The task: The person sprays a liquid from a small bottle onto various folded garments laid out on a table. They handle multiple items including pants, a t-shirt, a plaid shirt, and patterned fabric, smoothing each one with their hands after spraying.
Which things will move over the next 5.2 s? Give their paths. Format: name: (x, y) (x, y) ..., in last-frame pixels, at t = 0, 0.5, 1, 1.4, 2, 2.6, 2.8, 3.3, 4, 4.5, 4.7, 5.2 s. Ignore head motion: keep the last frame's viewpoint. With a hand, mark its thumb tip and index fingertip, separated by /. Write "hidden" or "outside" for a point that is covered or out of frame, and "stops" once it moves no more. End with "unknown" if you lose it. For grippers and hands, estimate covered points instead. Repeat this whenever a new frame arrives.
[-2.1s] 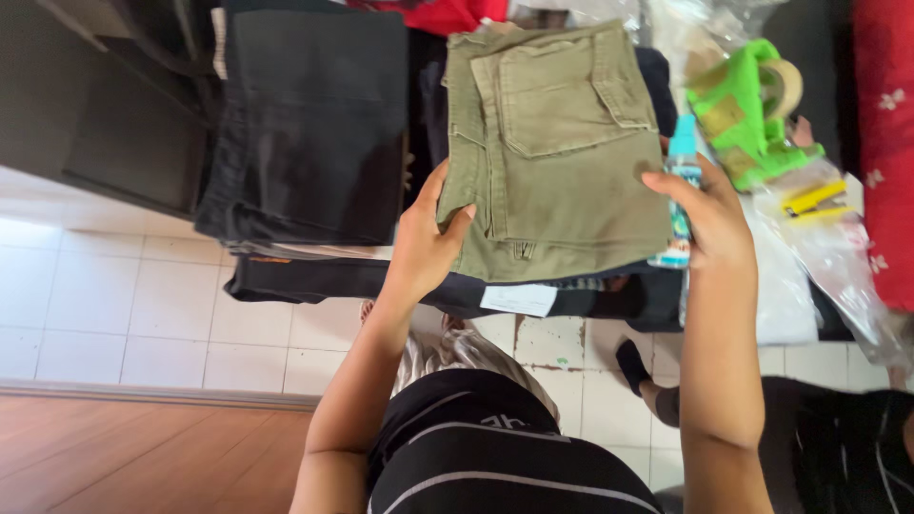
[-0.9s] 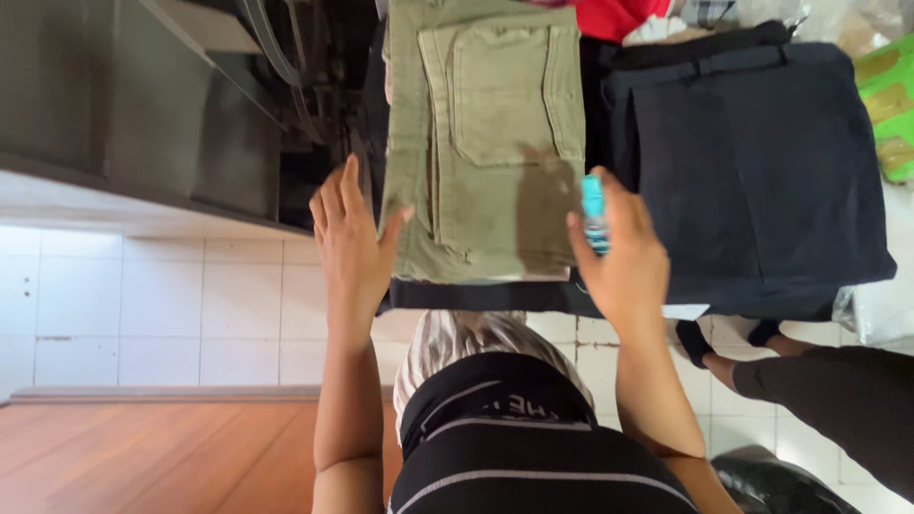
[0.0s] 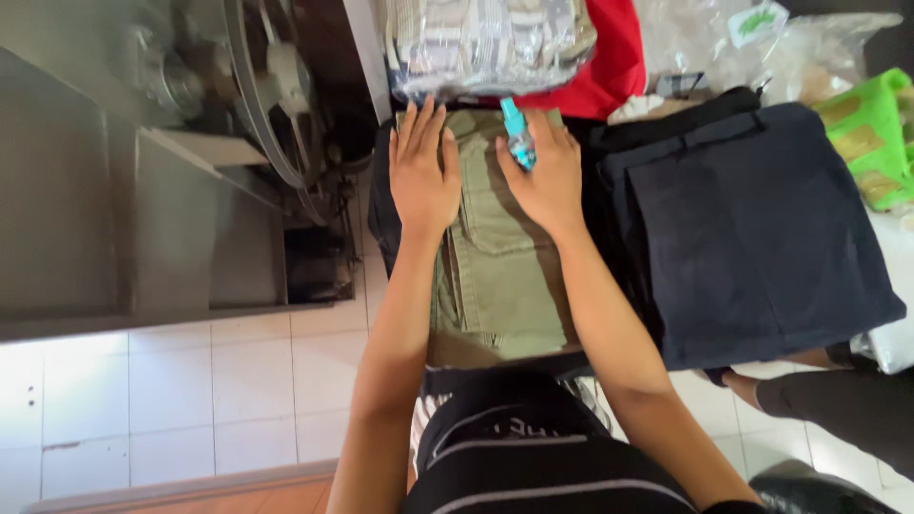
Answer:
small spray bottle with teal cap: (520, 140) (562, 205) (605, 284) (611, 291) (647, 229) (651, 242) (648, 276) (656, 328) (692, 330) (688, 359) (780, 355) (787, 302)
folded navy trousers: (748, 233) (748, 233) (748, 233) (748, 233) (748, 233) (748, 233) (748, 233) (748, 233) (748, 233) (748, 233) (748, 233) (683, 217)
left hand: (446, 136)/(442, 110) (440, 135)/(435, 107) (520, 225)/(521, 181) (513, 221)/(516, 178) (515, 221)/(521, 179) (514, 216)/(512, 173) (522, 243)/(520, 200) (550, 302)/(538, 258) (575, 304)/(570, 259) (620, 311)/(618, 270) (635, 327)/(628, 294) (578, 307)/(551, 289)
right hand: (500, 140)/(518, 115) (575, 173)/(556, 163) (667, 221)/(590, 239) (683, 235)/(613, 276) (626, 198)/(626, 230) (635, 211)/(630, 246) (628, 253)/(634, 274) (636, 304)/(643, 318) (677, 305)/(668, 323) (708, 333)/(664, 330) (745, 334)/(762, 317) (768, 268)/(788, 272)

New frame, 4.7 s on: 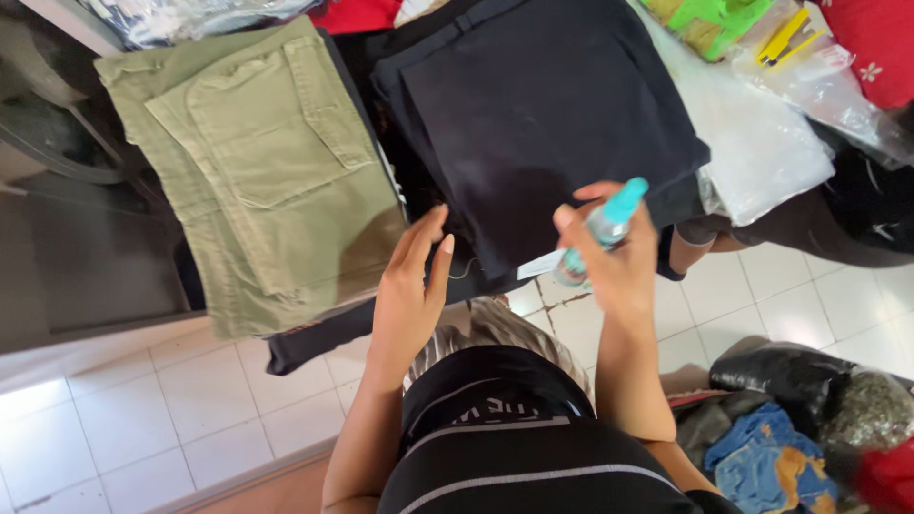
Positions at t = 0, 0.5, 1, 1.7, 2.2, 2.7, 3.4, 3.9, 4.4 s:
small spray bottle with teal cap: (601, 231) (618, 179) (577, 128) (547, 11) (435, 200) (460, 216) (329, 95) (279, 52) (300, 50)
folded navy trousers: (543, 126) (460, 117) (410, 90) (354, 9) (224, 124) (278, 132) (149, 133) stops
left hand: (448, 242)/(440, 210) (411, 239)/(389, 228) (386, 217)/(360, 218) (242, 82)/(191, 29) (194, 239)/(176, 229) (201, 219)/(218, 238) (103, 81)/(52, 8) (158, 42)/(123, 8) (156, 41)/(110, 28)
right hand: (564, 220)/(582, 198) (590, 148)/(615, 148) (546, 107)/(565, 89) outside (401, 181)/(418, 168) (427, 197)/(440, 177) (268, 64)/outside (225, 56)/(205, 4) (262, 29)/(239, 9)

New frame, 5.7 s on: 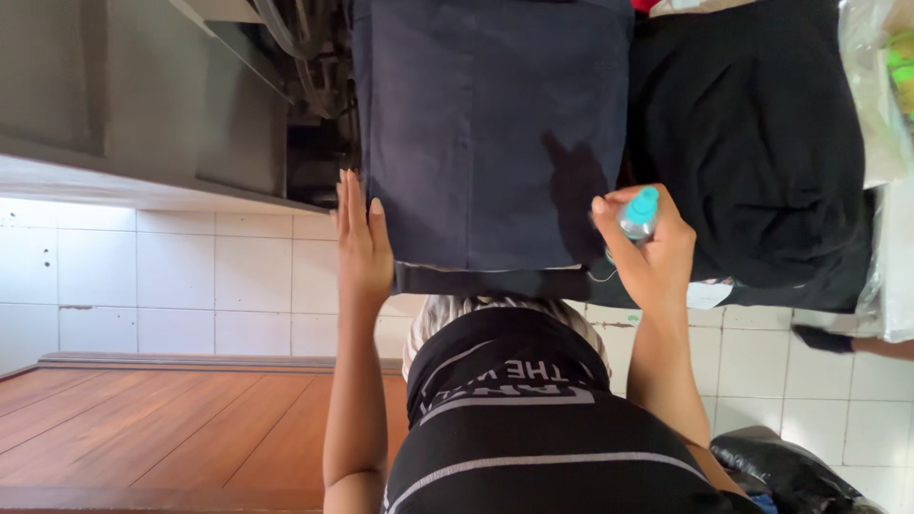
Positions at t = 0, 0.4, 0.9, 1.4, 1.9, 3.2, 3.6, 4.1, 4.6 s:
small spray bottle with teal cap: (637, 218) (607, 285) (618, 265) (649, 146) (609, 150) (644, 264) (669, 196) (568, 164) (599, 253)
left hand: (379, 198)/(347, 166) (559, 171)/(542, 107) (559, 222)/(545, 159) (522, 218)/(495, 154) (486, 185)/(453, 130) (451, 200)/(439, 146) (443, 200)/(431, 147) (434, 205)/(421, 152) (486, 209)/(482, 156)
right hand: (597, 210)/(609, 204) (603, 259)/(590, 222) (653, 244)/(619, 209) (634, 105)/(625, 151) (588, 116)/(587, 152) (629, 236)/(635, 256) (662, 166)/(647, 204) (541, 135)/(558, 160) (566, 224)/(582, 246)

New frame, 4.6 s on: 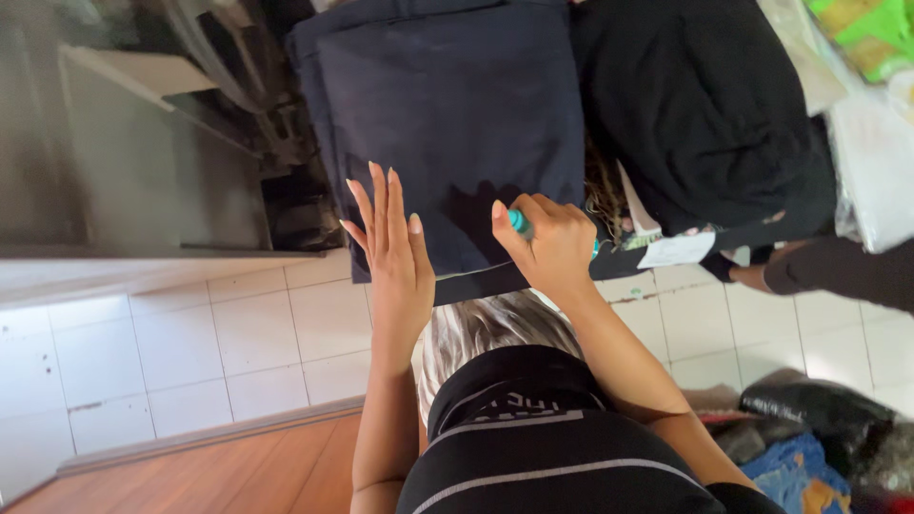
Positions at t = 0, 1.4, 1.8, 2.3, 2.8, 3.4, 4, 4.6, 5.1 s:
small spray bottle with teal cap: (531, 226) (497, 131) (545, 188) (740, 183) (657, 226) (708, 167) (757, 194) (742, 134) (804, 111)
folded navy trousers: (446, 136) (367, 145) (384, 163) stops
folded black garment: (700, 107) (700, 107) (700, 107) (700, 107) (616, 99) (630, 72) (624, 58) (608, 81) (682, 20)
left hand: (414, 221)/(391, 173) (331, 196)/(345, 169) (427, 155)/(411, 113) (543, 218)/(524, 174) (542, 218)/(555, 196) (570, 188)/(576, 170) (612, 150)/(554, 128) (610, 147)/(552, 125) (614, 101)/(585, 41)
right hand: (491, 209)/(516, 225) (488, 86)/(485, 142) (555, 127)/(524, 171) (699, 168)/(730, 151) (603, 239)/(615, 194) (656, 177)/(684, 142) (773, 140)/(733, 145) (707, 112)/(717, 72) (746, 95)/outside

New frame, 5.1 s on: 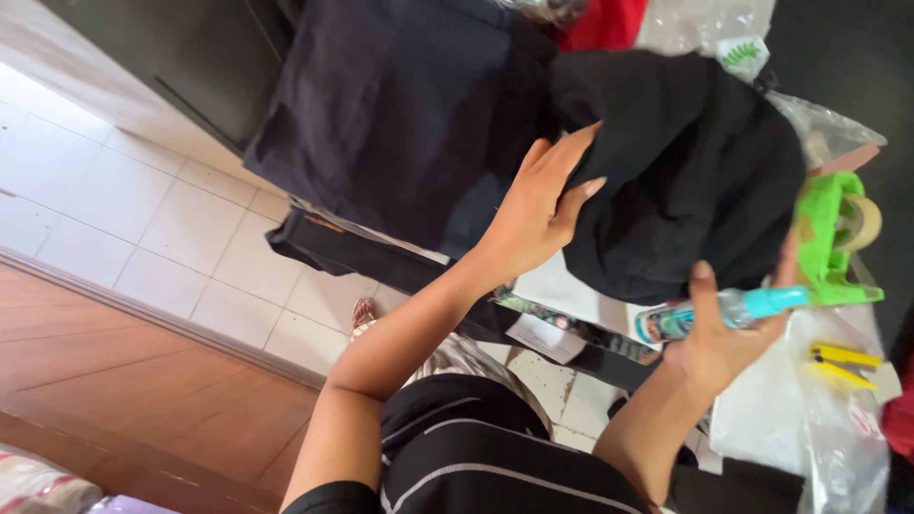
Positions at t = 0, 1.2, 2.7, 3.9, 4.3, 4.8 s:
small spray bottle with teal cap: (718, 313) (512, 228) (526, 54) (537, 147) (516, 178) (573, 145)
folded black garment: (674, 171) (446, 108) (449, 127) (457, 93) stops
left hand: (591, 192)/(598, 129) (381, 67)/(378, 75) outside (502, 35)/outside (512, 40)/outside (418, 88)/(425, 36)
right hand: (689, 273)/(787, 240) (487, 183)/(533, 171) (501, 13)/outside (536, 111)/(560, 111) (590, 144)/(524, 142) (572, 96)/(552, 144)

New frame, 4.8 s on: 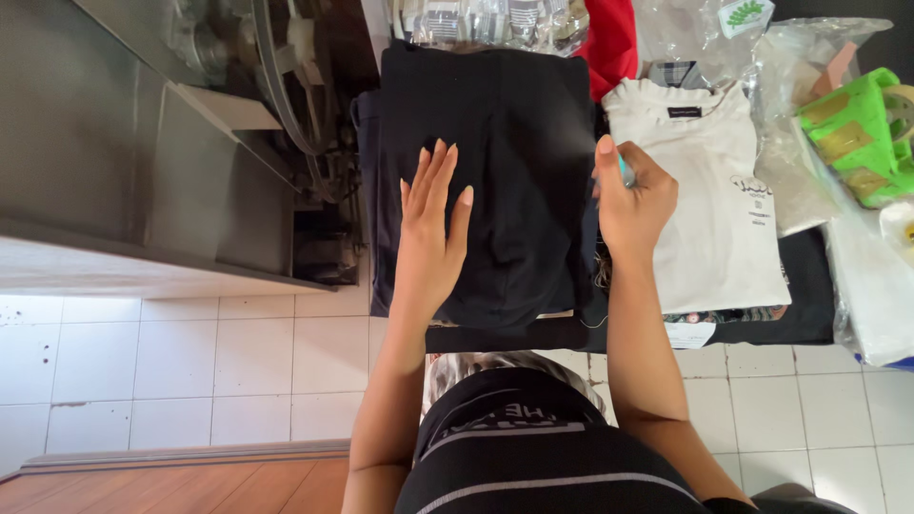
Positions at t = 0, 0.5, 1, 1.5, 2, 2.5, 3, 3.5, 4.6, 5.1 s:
small spray bottle with teal cap: (623, 173) (574, 188) (557, 237) (585, 285) (626, 262) (633, 278) (775, 313) (738, 309) (762, 271) (858, 256)
folded white t-shirt: (695, 197) (695, 197) (695, 197) (695, 197) (695, 197) (695, 197) (695, 197) (695, 197) (657, 171) (728, 190)
left hand: (466, 192)/(453, 146) (407, 192)/(392, 144) (400, 200)/(389, 154) (460, 215)/(444, 165) (555, 254)/(544, 202) (570, 244)/(562, 200) (582, 263)/(578, 226) (601, 286)/(585, 264) (607, 239)/(587, 226) (648, 193)/(646, 167)
right hand: (607, 135)/(597, 176) (548, 157)/(552, 197) (525, 213)/(541, 239) (560, 262)/(573, 280) (646, 225)/(618, 260) (644, 244)/(618, 272) (759, 291)/(746, 298) (711, 304)/(729, 279) (747, 237)/(740, 228) (865, 215)/(845, 212)

